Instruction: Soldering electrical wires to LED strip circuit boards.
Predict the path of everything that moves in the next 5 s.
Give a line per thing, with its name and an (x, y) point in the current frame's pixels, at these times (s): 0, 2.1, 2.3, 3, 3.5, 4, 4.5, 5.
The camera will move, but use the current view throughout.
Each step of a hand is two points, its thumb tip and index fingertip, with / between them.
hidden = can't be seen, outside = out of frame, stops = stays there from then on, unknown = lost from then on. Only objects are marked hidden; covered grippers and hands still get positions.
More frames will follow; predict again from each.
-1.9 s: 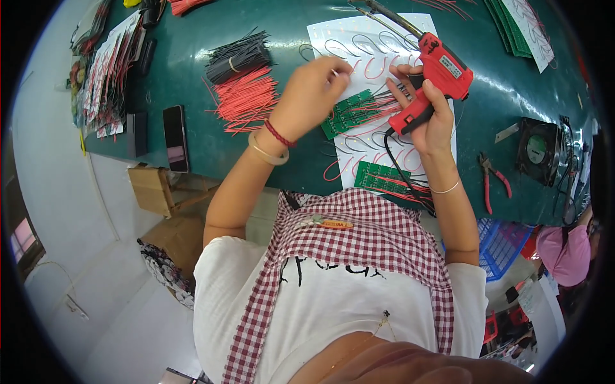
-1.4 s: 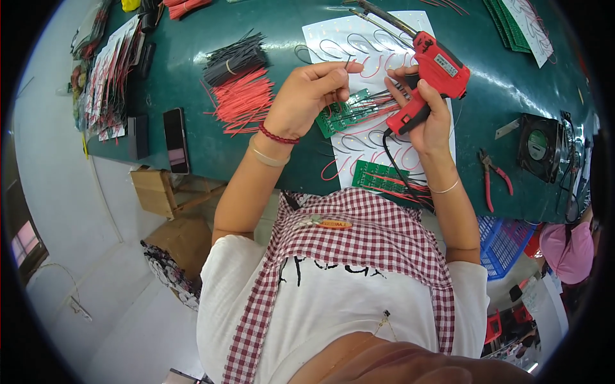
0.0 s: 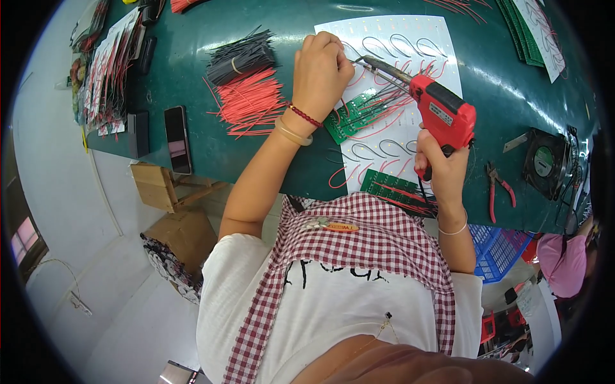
red soldering gun: (442, 110) (485, 110) (503, 115) (466, 64) (463, 81) (482, 110) (463, 123) (468, 125)
green circuit board with red and black wires: (353, 116) (367, 110) (380, 120) (364, 117) stops
left hand: (343, 62)/(341, 63) (361, 95)/(359, 89) (368, 113)/(367, 110) (366, 81)/(366, 78) (375, 73)/(372, 70) (366, 65)/(361, 65) (364, 68)/(363, 69) (365, 69)/(364, 70)
right hand: (421, 134)/(423, 131) (462, 129)/(459, 116) (481, 129)/(473, 114) (452, 74)/(437, 61) (446, 92)/(434, 80) (466, 128)/(458, 117) (444, 141)/(442, 133) (447, 143)/(445, 136)

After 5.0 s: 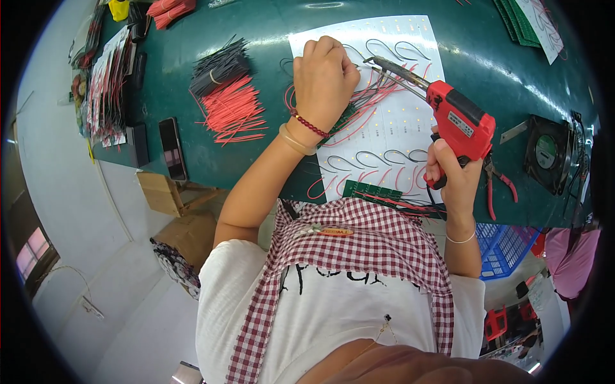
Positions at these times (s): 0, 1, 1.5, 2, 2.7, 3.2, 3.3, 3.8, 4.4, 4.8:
red soldering gun: (459, 119) (454, 120) (453, 119) (462, 118) (494, 112) (525, 115) (522, 96) (467, 76) (478, 92) (495, 126)
green circuit board with red and black wires: (343, 119) (343, 119) (343, 119) (343, 119) (364, 131) (384, 125) (386, 118) (356, 127) stops
left hand: (347, 67)/(345, 69) (351, 71)/(349, 68) (350, 69)/(348, 67) (350, 69)/(347, 67) (351, 126)/(358, 116) (377, 112)/(383, 105) (375, 108)/(381, 100) (368, 93)/(369, 93) (364, 71)/(368, 62) (370, 87)/(377, 78)
right hand: (437, 140)/(435, 133) (433, 143)/(432, 135) (431, 143)/(431, 142) (441, 140)/(438, 129) (480, 121)/(467, 105) (506, 121)/(495, 100) (504, 106)/(492, 82) (450, 83)/(437, 69) (459, 102)/(450, 86) (474, 141)/(466, 124)

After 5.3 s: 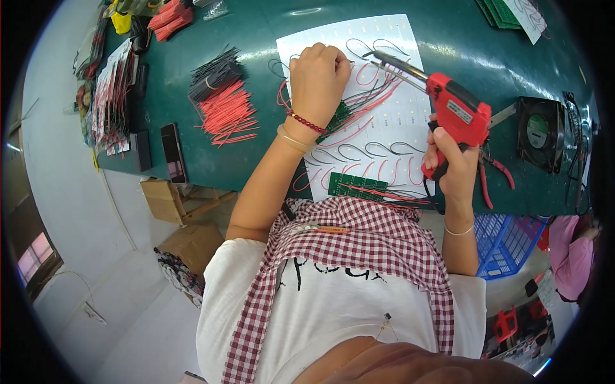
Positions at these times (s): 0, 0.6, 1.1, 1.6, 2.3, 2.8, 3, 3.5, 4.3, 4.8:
red soldering gun: (456, 108) (446, 107) (444, 109) (453, 109) (446, 109) (445, 109) (455, 110) (465, 108) (454, 112) (445, 111)
left hand: (342, 66)/(341, 66) (342, 64)/(341, 65) (342, 64)/(341, 62) (341, 63)/(338, 62) (347, 66)/(346, 64) (348, 65)/(348, 63) (348, 66)/(346, 63) (351, 93)/(354, 88) (343, 78)/(342, 76) (344, 68)/(343, 69)
right hand: (438, 130)/(436, 119) (426, 130)/(424, 121) (424, 132)/(424, 126) (430, 130)/(430, 128) (426, 131)/(426, 133) (425, 132)/(424, 132) (433, 133)/(432, 123) (443, 129)/(441, 118) (432, 134)/(430, 125) (427, 132)/(425, 132)

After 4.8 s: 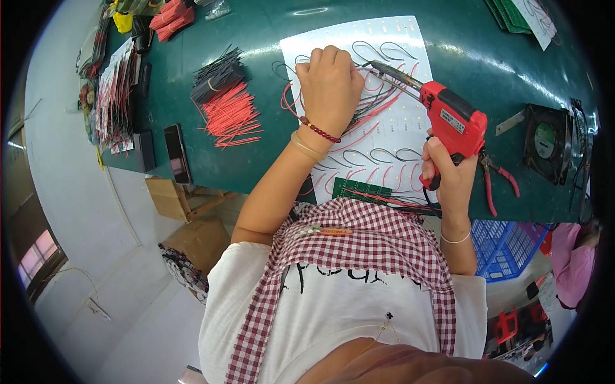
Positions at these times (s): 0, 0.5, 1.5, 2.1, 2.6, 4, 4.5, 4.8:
red soldering gun: (453, 117) (453, 119) (456, 120) (477, 120) (485, 111) (484, 122) (466, 121) (465, 122)
green circuit board with red and black wires: (355, 120) (355, 120) (355, 120) (355, 120) (326, 137) (350, 132) stops
left hand: (349, 70)/(349, 71) (352, 72)/(350, 72) (354, 71)/(351, 70) (341, 73)/(336, 66) (353, 115)/(355, 113) (373, 67)/(368, 68) (368, 67)/(361, 70) (368, 67)/(362, 69)
right hand: (433, 138)/(431, 137) (431, 141)/(432, 146) (433, 141)/(434, 145) (455, 137)/(451, 125) (469, 124)/(458, 108) (465, 139)/(459, 125) (445, 144)/(445, 131) (445, 144)/(446, 136)

